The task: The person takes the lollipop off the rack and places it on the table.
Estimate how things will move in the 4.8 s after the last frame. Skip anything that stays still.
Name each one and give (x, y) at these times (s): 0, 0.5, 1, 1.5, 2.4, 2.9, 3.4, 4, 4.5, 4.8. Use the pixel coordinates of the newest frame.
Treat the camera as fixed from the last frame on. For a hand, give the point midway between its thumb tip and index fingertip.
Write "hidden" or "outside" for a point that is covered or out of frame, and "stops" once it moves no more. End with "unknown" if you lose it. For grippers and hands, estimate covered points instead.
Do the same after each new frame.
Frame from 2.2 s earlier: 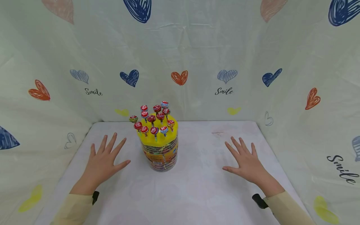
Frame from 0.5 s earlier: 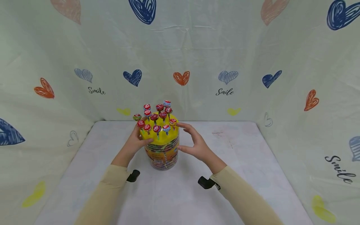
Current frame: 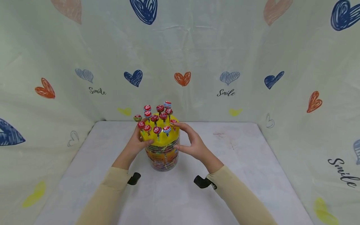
orange lollipop: (174, 124) (174, 123) (186, 125) (193, 134) (191, 147) stops
right hand: (172, 135) (173, 134) (184, 133) (192, 140) (189, 151) (188, 153) (187, 153) (187, 153) (189, 152) (191, 147)

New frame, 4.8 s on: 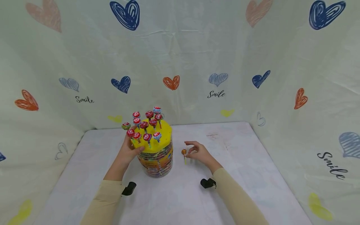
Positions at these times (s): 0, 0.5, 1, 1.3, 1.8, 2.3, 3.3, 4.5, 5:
blue lollipop: (157, 136) (157, 136) (157, 136) (157, 136) (157, 136) (165, 131) (190, 145) (191, 152) (191, 152)
right hand: (184, 150) (176, 142) (166, 143) (159, 146) (157, 147) (164, 140) (188, 151) (189, 156) (189, 156)

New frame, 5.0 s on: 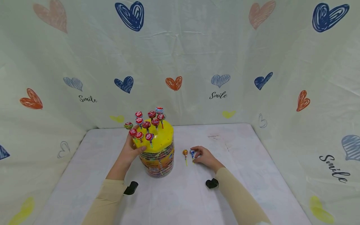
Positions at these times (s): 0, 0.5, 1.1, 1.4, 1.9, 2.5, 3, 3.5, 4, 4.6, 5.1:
purple lollipop: (150, 137) (150, 137) (150, 137) (150, 137) (150, 137) (150, 137) (149, 136) (162, 132) (185, 139) (197, 149) (198, 152)
right hand: (190, 156) (190, 156) (190, 147) (183, 141) (164, 144) (150, 147) (149, 147) (162, 142) (184, 147) (196, 154) (196, 155)

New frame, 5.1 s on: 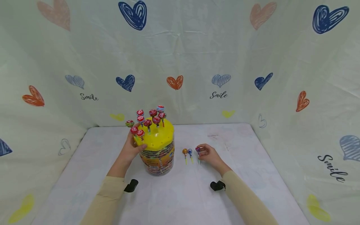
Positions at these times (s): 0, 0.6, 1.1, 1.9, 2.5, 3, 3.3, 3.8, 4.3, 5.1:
green and red lollipop: (162, 116) (162, 116) (162, 116) (162, 116) (162, 116) (162, 116) (162, 116) (162, 116) (163, 113) (188, 125)
right hand: (196, 154) (194, 154) (192, 154) (194, 150) (181, 138) (169, 130) (163, 129) (160, 128) (163, 124) (187, 131)

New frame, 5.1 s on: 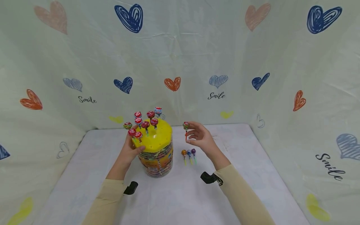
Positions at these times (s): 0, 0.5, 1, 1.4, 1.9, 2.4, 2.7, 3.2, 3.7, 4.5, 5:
green and red lollipop: (186, 126) (193, 137) (199, 144) (200, 148) (199, 150) stops
right hand: (185, 132) (192, 142) (198, 148) (200, 152) (198, 155) (197, 155) (197, 155) (198, 155) (195, 147) (172, 134) (157, 134)

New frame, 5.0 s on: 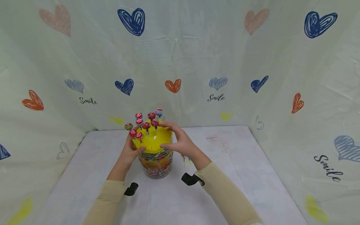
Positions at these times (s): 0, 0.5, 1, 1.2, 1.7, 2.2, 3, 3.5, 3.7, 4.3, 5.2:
dark red lollipop: (155, 124) (154, 123) (155, 122) (161, 120) (180, 121) (197, 129) (205, 146) (205, 151) stops
right hand: (158, 135) (153, 134) (153, 132) (159, 130) (178, 129) (196, 136) (204, 150) (204, 155) (203, 155) (201, 155) (202, 151)

